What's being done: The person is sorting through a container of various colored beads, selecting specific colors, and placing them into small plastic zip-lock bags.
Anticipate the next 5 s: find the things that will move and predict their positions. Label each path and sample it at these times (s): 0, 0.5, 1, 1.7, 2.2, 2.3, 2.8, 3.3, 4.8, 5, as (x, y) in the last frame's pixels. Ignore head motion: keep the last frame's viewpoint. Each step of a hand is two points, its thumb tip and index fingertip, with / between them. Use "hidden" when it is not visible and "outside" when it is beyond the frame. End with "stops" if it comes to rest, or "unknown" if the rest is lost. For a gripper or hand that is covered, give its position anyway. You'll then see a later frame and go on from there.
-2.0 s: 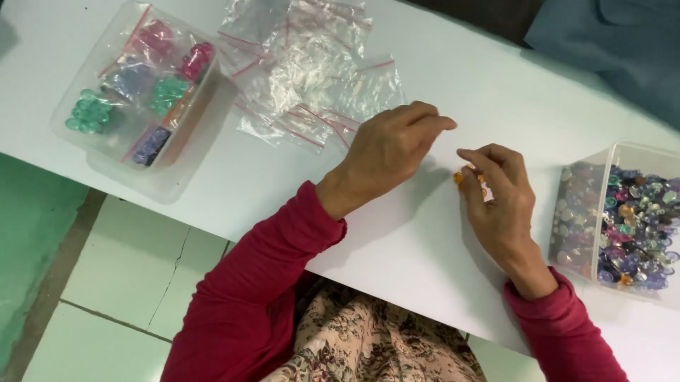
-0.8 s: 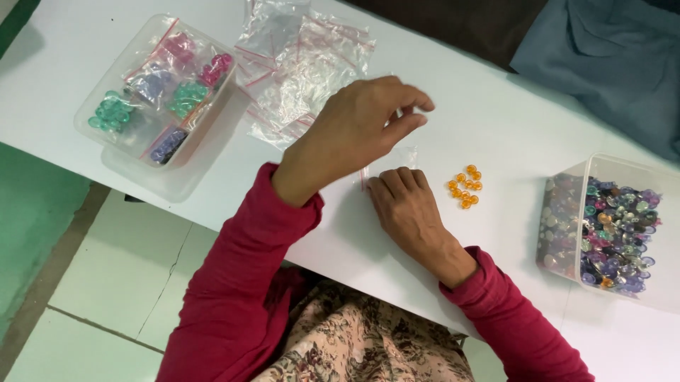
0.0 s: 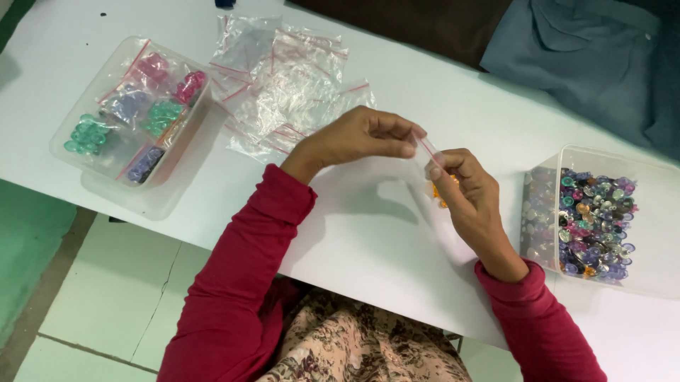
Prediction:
small clear zip-lock bag with red strip: (427, 161) (451, 174) (448, 181) (442, 182) (443, 188) (438, 185) (434, 190) (431, 173) (426, 162) (427, 167)
left hand: (415, 156)/(426, 135) (441, 171)/(435, 169) (442, 179)/(437, 174) (439, 179)/(428, 178) (445, 189)/(435, 183) (456, 212)/(461, 156) (449, 219)/(462, 175) (441, 201)/(449, 153) (442, 196)/(444, 138) (442, 199)/(445, 144)
right hand: (435, 173)/(431, 173) (469, 176)/(469, 171) (458, 180)/(460, 182) (445, 185)/(458, 185) (428, 200)/(434, 197) (434, 201)/(438, 202) (440, 208)/(432, 203) (458, 172)/(456, 156) (438, 184)/(439, 177) (453, 175)/(453, 165)

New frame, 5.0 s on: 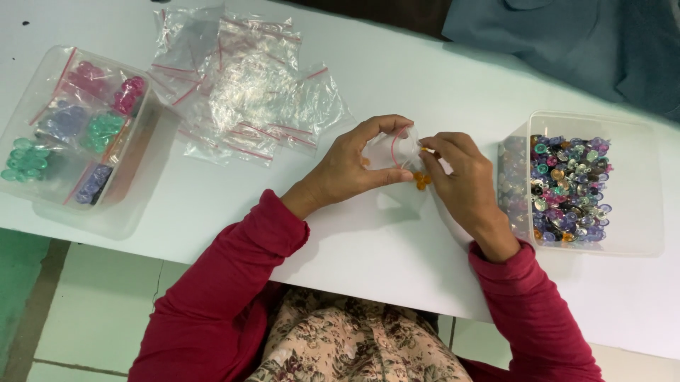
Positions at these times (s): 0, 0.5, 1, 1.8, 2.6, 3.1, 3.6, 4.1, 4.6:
small clear zip-lock bag with red strip: (392, 150) (397, 155) (388, 142) (389, 140) (391, 145) (400, 165) (397, 154) (399, 154) (403, 166)
left hand: (411, 182)/(408, 123) (416, 188)/(414, 130) (408, 172)/(403, 115) (406, 170)/(404, 115) (406, 175)/(408, 122) (414, 194)/(419, 142) (417, 187)/(418, 131) (418, 187)/(418, 130) (421, 194)/(421, 144)
right hand: (424, 153)/(423, 143) (441, 151)/(441, 139) (404, 172)/(400, 165) (435, 158)/(432, 162) (397, 181)/(400, 171) (423, 169)/(424, 167) (450, 149)/(444, 142) (439, 172)/(431, 164) (438, 165)/(428, 158)

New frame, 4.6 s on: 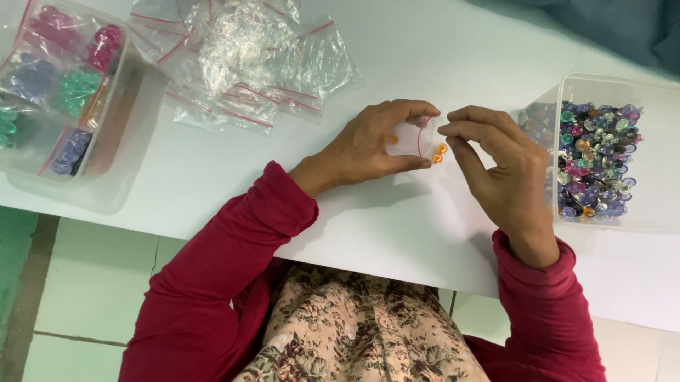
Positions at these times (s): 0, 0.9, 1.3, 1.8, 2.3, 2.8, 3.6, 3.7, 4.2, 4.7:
small clear zip-lock bag with red strip: (414, 138) (410, 133) (411, 136) (422, 131) (446, 111) (451, 122) (452, 117) (449, 113) (439, 111) (439, 112)
bunch of orange beads: (439, 153) (384, 140) (385, 140) (396, 156) (422, 134) (421, 131) (424, 139) (417, 138) (424, 144) (423, 146)
left hand: (433, 169)/(436, 113) (429, 167)/(433, 106) (431, 168)/(436, 108) (429, 144)/(447, 108) (428, 125)/(423, 120) (427, 137)/(426, 124) (422, 127)/(420, 124) (425, 145)/(418, 131) (423, 133)/(416, 128) (421, 134)/(416, 128)
right hand: (453, 136)/(443, 128) (450, 140)/(444, 136) (454, 134)/(444, 128) (416, 151)/(412, 112) (434, 127)/(434, 118) (431, 138)/(433, 129) (434, 140)/(432, 141) (434, 135)/(429, 137) (436, 137)/(433, 142) (430, 137)/(431, 135)

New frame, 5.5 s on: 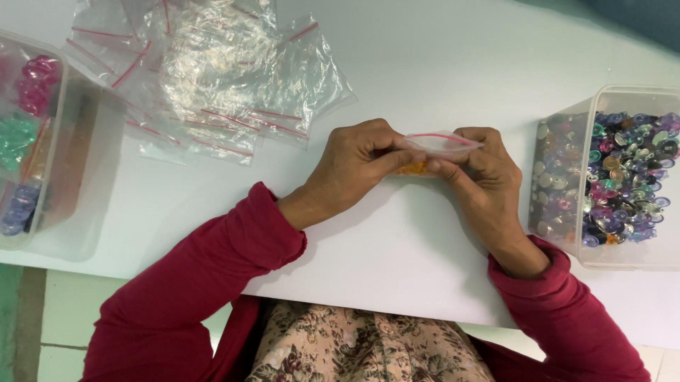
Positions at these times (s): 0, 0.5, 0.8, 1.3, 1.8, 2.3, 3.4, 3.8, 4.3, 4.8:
small clear zip-lock bag with red strip: (432, 151) (440, 148) (447, 160) (445, 147) (438, 144) (447, 141) (436, 162) (436, 166) (418, 181) (416, 175)
bunch of orange beads: (412, 168) (420, 162) (421, 166) (419, 169) (420, 166) (422, 173) (422, 191) (419, 196) (402, 196) (403, 194)
left hand: (421, 153)/(411, 161) (411, 150)/(412, 149) (415, 160)/(414, 158) (418, 166)/(411, 160) (417, 162)/(408, 161) (418, 166)/(411, 169) (425, 179)/(413, 174) (428, 182)/(418, 172) (421, 164)/(420, 154) (417, 152)/(418, 143)
right hand: (434, 161)/(437, 163) (440, 155)/(439, 155) (430, 162)/(434, 154) (422, 165)/(425, 163) (434, 157)/(437, 155) (431, 163)/(434, 161) (454, 154)/(455, 152) (442, 161)/(442, 159) (430, 170)/(434, 166) (455, 153)/(454, 143)

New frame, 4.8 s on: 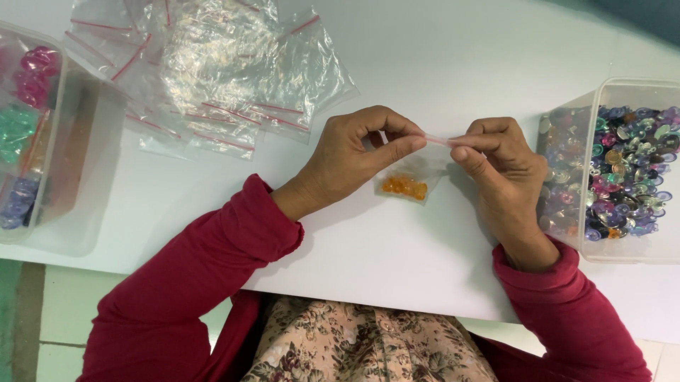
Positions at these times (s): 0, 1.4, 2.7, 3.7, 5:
small clear zip-lock bag with red strip: (418, 169) (427, 177) (448, 165) (419, 158) (86, 181)
bunch of orange beads: (405, 188) (414, 190) hidden (397, 186) (125, 205)
left hand: (419, 145)/(420, 136) (431, 162)/(429, 162) (436, 152)/(438, 154) (429, 142)/(425, 138) (11, 173)/(17, 165)
right hand: (457, 148)/(456, 138) (455, 153)/(451, 150) (401, 176)/(411, 165) (399, 174)/(398, 174) (122, 196)/(100, 160)

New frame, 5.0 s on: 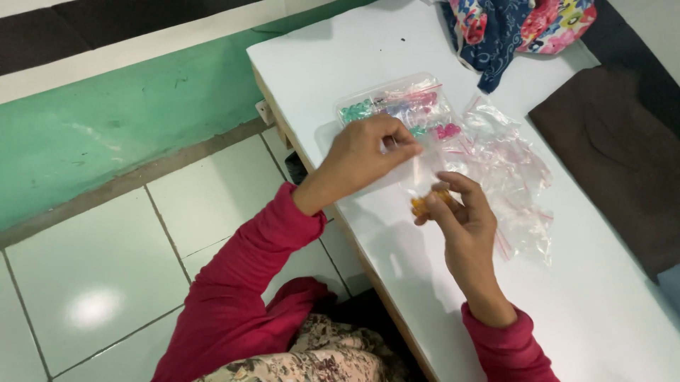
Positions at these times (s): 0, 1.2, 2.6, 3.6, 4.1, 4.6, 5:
small clear zip-lock bag with red strip: (428, 178) hidden hidden hidden hidden (485, 197) hidden
bunch of orange beads: (428, 203) hidden hidden hidden hidden (484, 197) hidden
left hand: (418, 150)/(411, 147) (424, 111)/(426, 94) outside outside outside outside outside
right hand: (431, 198)/(441, 176) (524, 176)/(544, 144) outside outside outside outside outside

